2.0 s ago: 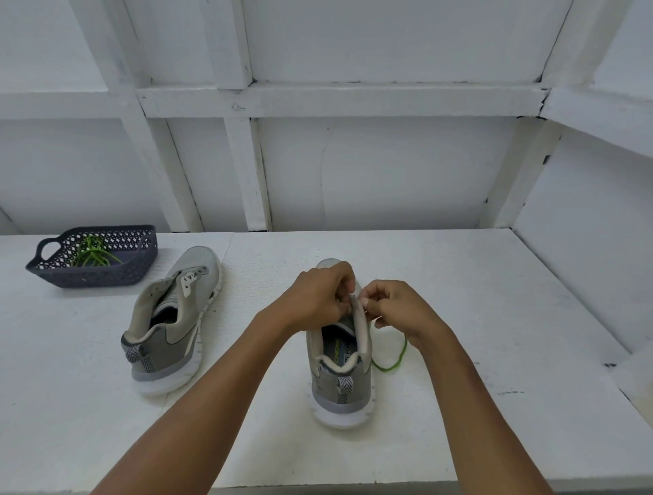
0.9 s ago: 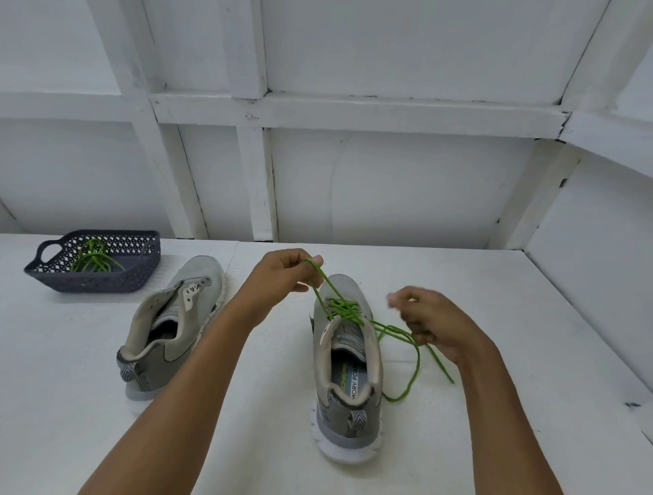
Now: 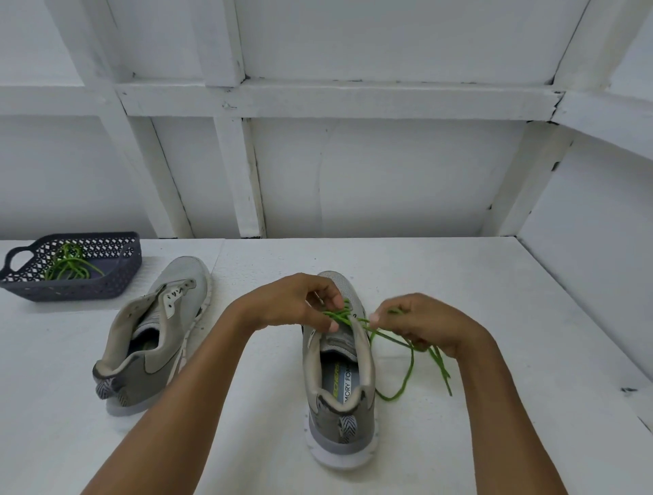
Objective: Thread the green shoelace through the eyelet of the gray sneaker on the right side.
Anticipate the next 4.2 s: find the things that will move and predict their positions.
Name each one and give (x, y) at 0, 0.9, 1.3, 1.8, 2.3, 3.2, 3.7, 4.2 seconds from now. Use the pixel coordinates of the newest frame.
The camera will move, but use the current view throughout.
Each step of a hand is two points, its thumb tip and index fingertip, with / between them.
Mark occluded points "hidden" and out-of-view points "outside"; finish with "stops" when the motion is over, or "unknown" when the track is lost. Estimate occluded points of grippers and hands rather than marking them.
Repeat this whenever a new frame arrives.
green shoelace: (355, 319) (358, 322) (353, 316) (353, 317) (353, 320) (346, 308) (344, 309) (340, 307)
left hand: (335, 329)/(341, 308) (339, 323)/(343, 319) (338, 323)/(343, 319) (338, 322)/(343, 320) (336, 321)/(339, 317) (375, 245)/(364, 264) (369, 270)/(369, 263) (301, 252)/(294, 271)
right hand: (370, 319)/(375, 331) (364, 327)/(367, 324) (358, 326)/(363, 325) (357, 324)/(362, 325) (361, 320)/(373, 345) (399, 219)/(412, 253) (376, 231)/(387, 264) (416, 212)/(410, 227)

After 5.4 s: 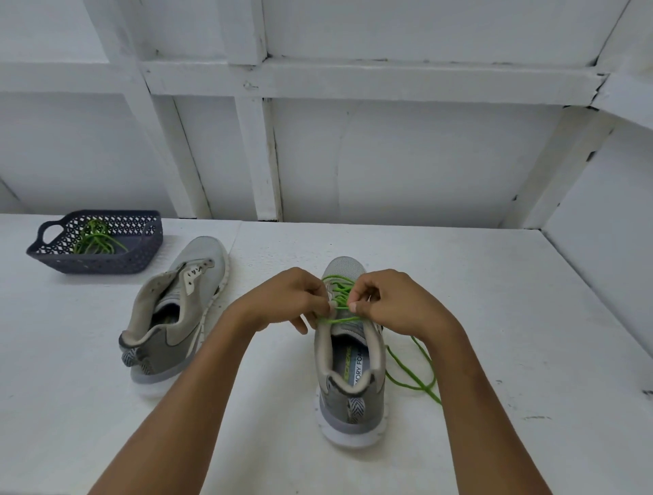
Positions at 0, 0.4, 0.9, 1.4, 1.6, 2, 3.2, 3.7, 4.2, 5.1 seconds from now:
left hand: (328, 308)/(322, 314) (323, 304)/(320, 314) (320, 303)/(324, 311) (286, 250)/(288, 257) (287, 251)/(289, 259) (304, 264)/(301, 269) (319, 266)/(339, 250) (343, 299)/(332, 301) (314, 256)/(303, 260) (320, 310)/(317, 314)
right hand: (354, 305)/(349, 307) (356, 304)/(346, 310) (337, 303)/(337, 309) (346, 299)/(353, 285) (345, 302)/(354, 283) (353, 309)/(360, 296) (333, 290)/(336, 287) (352, 263)/(360, 267) (342, 286)/(347, 283) (351, 301)/(352, 283)

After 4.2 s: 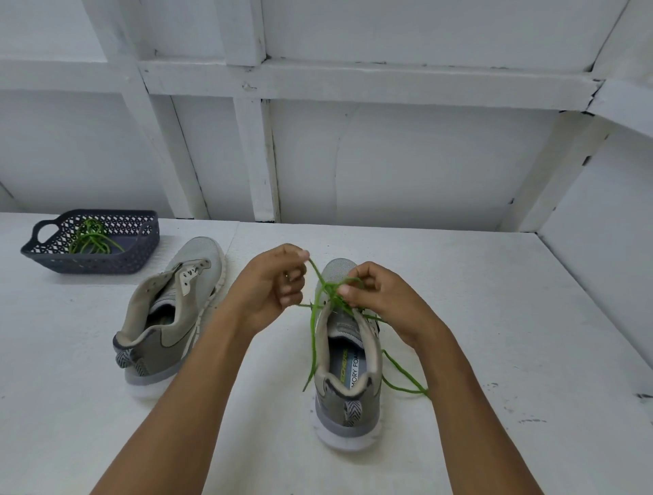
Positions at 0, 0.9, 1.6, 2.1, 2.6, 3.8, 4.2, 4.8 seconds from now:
green shoelace: (336, 297) (340, 297) (340, 299) (339, 299) (339, 300) (330, 296) (340, 298) (353, 309)
left hand: (311, 258)/(300, 262) (316, 312)/(313, 315) (315, 300)/(310, 294) (289, 282)/(292, 289) (260, 345)/(267, 347) (313, 263)/(318, 262) (315, 281)/(324, 273) (354, 296)/(352, 300)
right hand: (338, 288)/(344, 285) (347, 303)/(349, 285) (352, 315)/(354, 303) (350, 303)/(360, 299) (347, 311)/(360, 313) (357, 255)/(336, 292) (358, 281)/(360, 285) (354, 328)/(371, 325)

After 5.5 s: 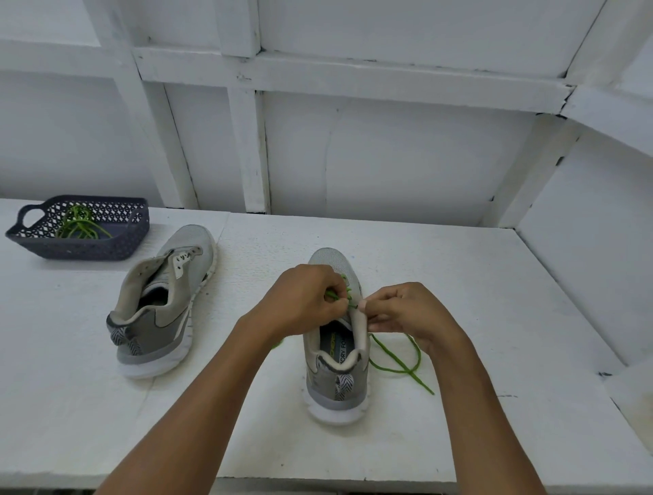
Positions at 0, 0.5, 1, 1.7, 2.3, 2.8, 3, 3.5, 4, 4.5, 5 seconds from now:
green shoelace: (342, 296) (341, 297) (335, 285) (340, 290) (343, 290) (349, 292) (343, 297) (341, 289) (337, 286) (344, 282) (338, 281)
left hand: (344, 298)/(345, 298) (344, 300)/(346, 294) (318, 261)/(317, 255) (327, 298)/(329, 283) (332, 299)/(333, 285) (342, 289)/(340, 302) (347, 305)/(347, 298) (348, 291)/(348, 292) (319, 268)/(335, 269) (387, 245)/(389, 249) (317, 230)/(303, 246)
right hand: (361, 309)/(361, 311) (372, 299)/(369, 300) (360, 298)/(367, 311) (389, 270)/(404, 287) (374, 279)/(383, 285) (364, 300)/(362, 305) (364, 292)/(364, 307) (363, 294)/(364, 311) (350, 290)/(357, 305) (399, 194)/(390, 224) (440, 179)/(435, 206)

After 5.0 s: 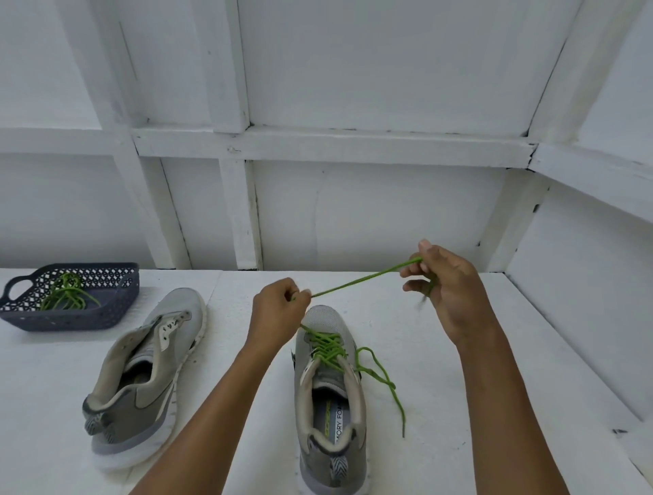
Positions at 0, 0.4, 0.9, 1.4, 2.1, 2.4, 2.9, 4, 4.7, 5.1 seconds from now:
green shoelace: (329, 345) (328, 347) (324, 348) (317, 351) (316, 345) (324, 354) (331, 353) (326, 353) (314, 352) (314, 351)
left hand: (306, 290)/(293, 308) (284, 319)/(275, 328) (316, 368)/(294, 375) (294, 368)/(298, 382) (299, 362)/(301, 370) (275, 332)/(277, 340) (282, 342)/(279, 350) (297, 371)/(293, 366) (298, 373)/(296, 367) (297, 361)/(293, 386)
right hand: (420, 241)/(418, 267) (399, 258)/(410, 278) (331, 336)/(332, 338) (325, 362)/(322, 366) (309, 364)/(315, 367) (320, 376)/(332, 342) (340, 391)/(355, 373) (351, 355)/(358, 361) (316, 377)/(319, 364) (319, 349)/(322, 354)

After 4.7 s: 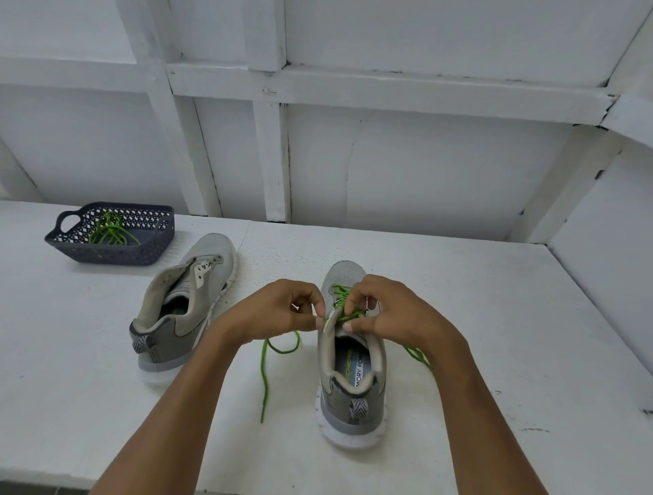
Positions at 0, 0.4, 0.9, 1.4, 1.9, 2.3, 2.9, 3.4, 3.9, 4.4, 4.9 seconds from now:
green shoelace: (342, 303) (341, 302) (344, 301) (348, 303) (352, 304) (351, 310) (350, 306) (350, 305) (353, 306) stops
left hand: (324, 321)/(323, 315) (324, 310)/(319, 332) (326, 318)/(326, 320) (321, 294)/(329, 298) (327, 287)/(332, 293) (339, 301)/(347, 296) (338, 301)/(340, 299) (338, 292)/(335, 289) (342, 300)/(336, 306) (342, 300)/(343, 303) (344, 302)/(347, 303)
right hand: (342, 326)/(346, 314) (347, 300)/(349, 306) (351, 322)/(353, 312) (377, 296)/(368, 295) (371, 290)/(365, 295) (359, 307)/(354, 301) (364, 307)/(358, 302) (359, 296)/(364, 294) (360, 300)/(365, 312) (361, 306)/(358, 304) (366, 309)/(366, 309)

